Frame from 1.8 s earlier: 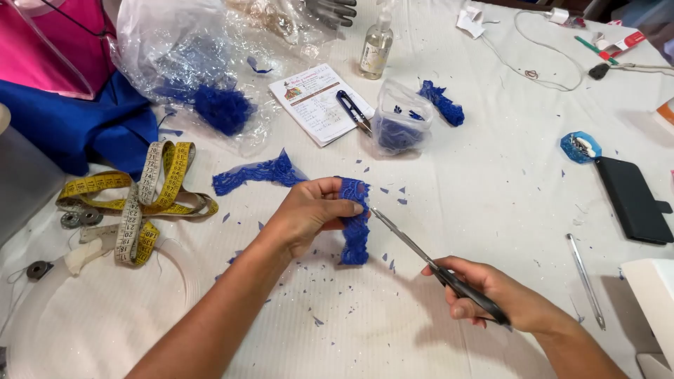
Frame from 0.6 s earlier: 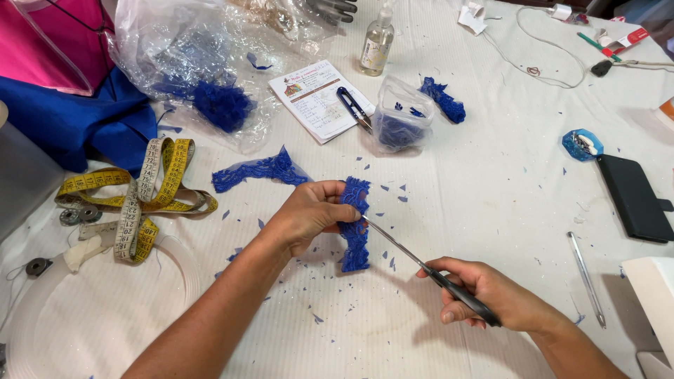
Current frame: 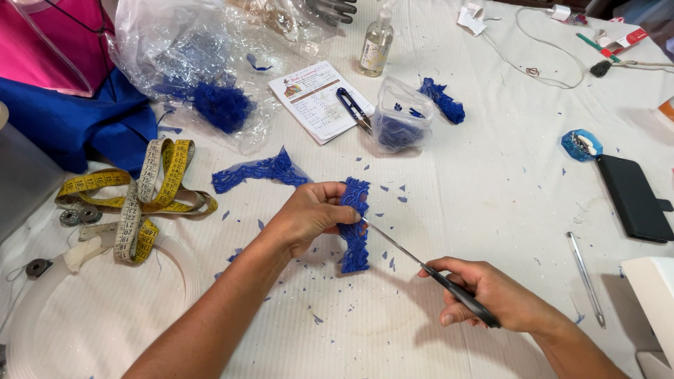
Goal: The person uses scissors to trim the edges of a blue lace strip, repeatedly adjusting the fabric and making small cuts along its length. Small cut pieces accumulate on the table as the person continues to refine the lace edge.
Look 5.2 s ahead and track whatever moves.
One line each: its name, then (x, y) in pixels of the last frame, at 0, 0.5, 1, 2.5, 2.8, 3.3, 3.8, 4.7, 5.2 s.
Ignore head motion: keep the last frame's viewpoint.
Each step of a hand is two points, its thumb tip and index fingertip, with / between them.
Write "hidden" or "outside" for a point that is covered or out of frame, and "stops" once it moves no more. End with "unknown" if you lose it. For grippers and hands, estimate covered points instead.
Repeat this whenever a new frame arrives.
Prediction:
black-handled scissors: (435, 274) (448, 284) (435, 304) (432, 304) (432, 304) (442, 308) (457, 213) (421, 250) (419, 250)
long blue lace strip: (354, 224) (354, 235) (345, 262) (346, 266) (346, 266) (349, 256) (357, 217) (363, 200) (365, 203)
left hand: (358, 218)/(361, 205) (352, 250)/(363, 237) (341, 282)/(330, 260) (341, 289)/(351, 284) (341, 289)/(348, 283) (348, 279)/(356, 271) (370, 202)/(370, 181) (377, 216)/(374, 170) (379, 222)/(377, 174)
right hand: (436, 321)/(416, 278) (469, 333)/(434, 283) (461, 353)/(422, 302) (454, 359)/(419, 302) (455, 360)/(420, 302) (468, 362)/(429, 307) (441, 250)/(439, 217) (419, 288)/(403, 253) (420, 292)/(402, 254)

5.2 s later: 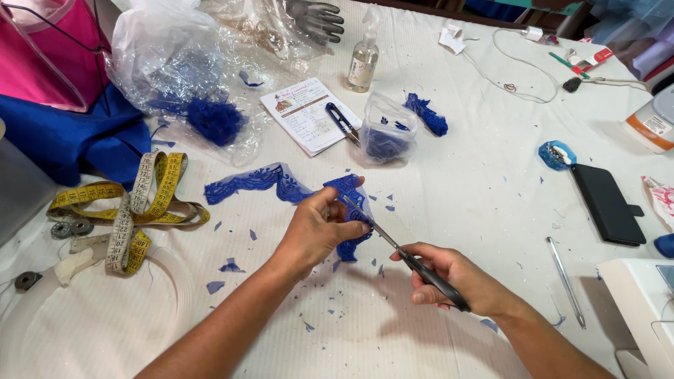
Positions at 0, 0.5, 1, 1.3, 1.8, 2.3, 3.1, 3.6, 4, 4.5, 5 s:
black-handled scissors: (405, 256) (404, 255) (398, 256) (392, 255) (391, 255) (391, 254) (397, 255) (397, 256) (398, 256) (397, 257) (430, 259)
long blue lace strip: (353, 211) (351, 206) (350, 206) (350, 206) (352, 208) (352, 209) (347, 201) (344, 202) (345, 202) (342, 200) (331, 222)
left hand: (367, 229)/(363, 183) (359, 215)/(360, 187) (363, 214)/(354, 180) (363, 217)/(342, 213) (365, 217)/(341, 217) (366, 218)/(341, 218) (355, 208)/(346, 169) (350, 211)/(336, 202) (349, 211)/(338, 201) (348, 209)/(333, 197) (337, 192)/(333, 210)
right hand: (407, 296)/(389, 260) (404, 293)/(390, 259) (399, 292)/(382, 258) (394, 293)/(376, 260) (389, 292)/(375, 259) (389, 289)/(374, 260) (402, 294)/(380, 262) (400, 292)/(383, 263) (398, 295)/(383, 262) (398, 299)/(384, 263) (449, 305)/(416, 266)

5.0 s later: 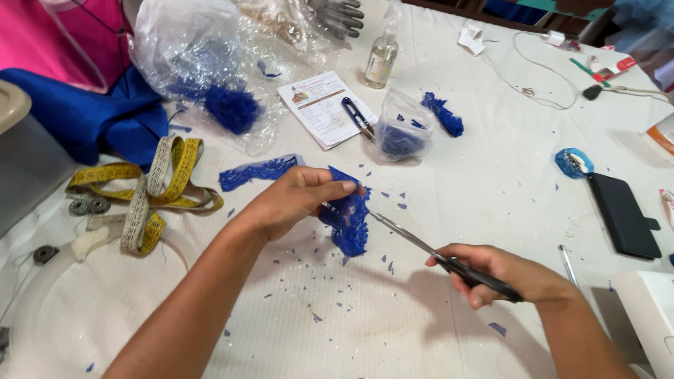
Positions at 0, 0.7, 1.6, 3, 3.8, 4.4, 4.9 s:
black-handled scissors: (442, 259) (428, 294) (419, 291) (424, 299) (424, 307) (427, 305) (431, 302)
long blue lace strip: (348, 216) (322, 264) (322, 265) (322, 277) (328, 289) (325, 286) (328, 280)
left hand: (354, 186)/(350, 203) (354, 260)/(346, 270) (358, 262)/(350, 272) (360, 279)/(349, 291) (363, 293)/(349, 307) (359, 292)/(340, 302) (348, 276)/(356, 279)
right hand: (461, 306)/(427, 265) (454, 343)/(417, 293) (443, 338)/(410, 297) (450, 347)/(412, 302) (455, 357)/(411, 306) (461, 357)/(416, 306) (464, 350)/(419, 300)

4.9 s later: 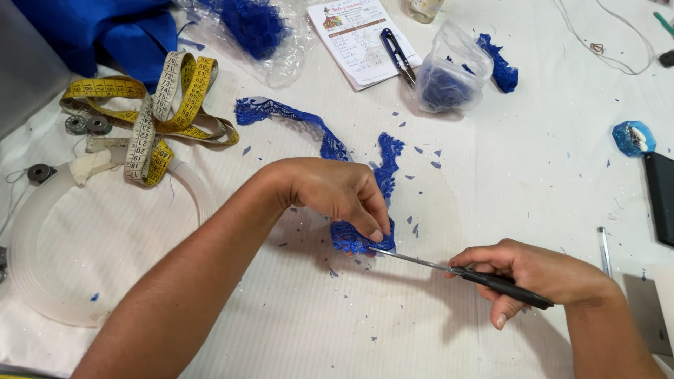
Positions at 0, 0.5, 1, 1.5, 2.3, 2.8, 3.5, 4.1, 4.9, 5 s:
black-handled scissors: (458, 272) (455, 275) (456, 276) (474, 263) (473, 250) (469, 249) (468, 250) (477, 253) (468, 142) (473, 141)
long blue lace strip: (354, 238) (353, 243) (354, 242) (371, 212) (371, 203) (371, 204) (371, 205) (372, 201) (406, 184) (407, 184)
left hand: (378, 237)/(384, 241) (378, 246)/(388, 248) (377, 248)/(387, 250) (391, 203)/(399, 204) (394, 187)/(401, 192) (395, 189)/(401, 194) (396, 191)/(400, 197) (397, 183)/(401, 191) (425, 169)/(425, 163) (425, 170)/(426, 165)
right hand: (490, 326)/(443, 268) (487, 332)/(439, 273) (485, 332)/(440, 275) (503, 316)/(460, 261) (494, 302)/(458, 256) (487, 303)/(456, 255) (489, 304)/(455, 253) (498, 304)/(465, 255) (428, 184)/(446, 149) (432, 182)/(450, 148)

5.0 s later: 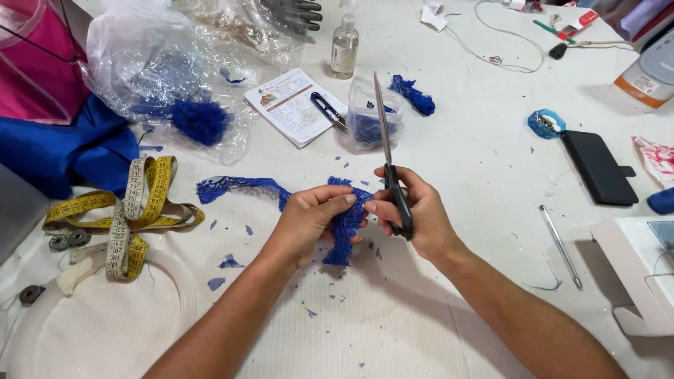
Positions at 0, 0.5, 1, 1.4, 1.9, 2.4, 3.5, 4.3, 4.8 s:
black-handled scissors: (390, 167) (412, 232) (374, 173) (357, 164) (329, 170) (411, 258) (406, 269) (403, 267) (400, 268)
long blue lace strip: (348, 216) (343, 217) (351, 218) (338, 219) (325, 230) (314, 223) stops
left hand: (355, 201)/(359, 196) (351, 195)/(355, 192) (361, 250)/(362, 243) (348, 257)/(343, 243) (338, 240)/(338, 235) (319, 235)/(321, 229) (325, 244)/(326, 240) (323, 240)/(326, 235) (322, 238)/(321, 235)
right hand: (366, 208)/(376, 177) (407, 271)/(406, 238) (365, 194)/(357, 192) (344, 209)/(345, 176) (318, 217)/(322, 178) (424, 291)/(400, 266) (419, 310)/(393, 277) (416, 311)/(393, 276) (411, 312)/(388, 279)

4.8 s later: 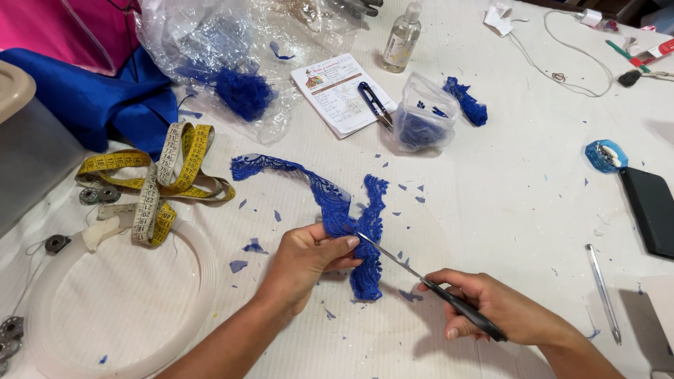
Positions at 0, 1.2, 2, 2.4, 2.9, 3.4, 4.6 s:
left hand: (356, 239)/(354, 236) (348, 232)/(346, 227) (346, 229)/(345, 222) (346, 229)/(345, 223) (345, 228)/(346, 221) (352, 244)/(356, 235) (351, 244)/(341, 221)
right hand: (437, 334)/(414, 293) (430, 336)/(411, 292) (420, 336)/(407, 291) (419, 339)/(407, 292) (419, 340)/(408, 288) (455, 338)/(427, 286) (448, 341)/(427, 284)

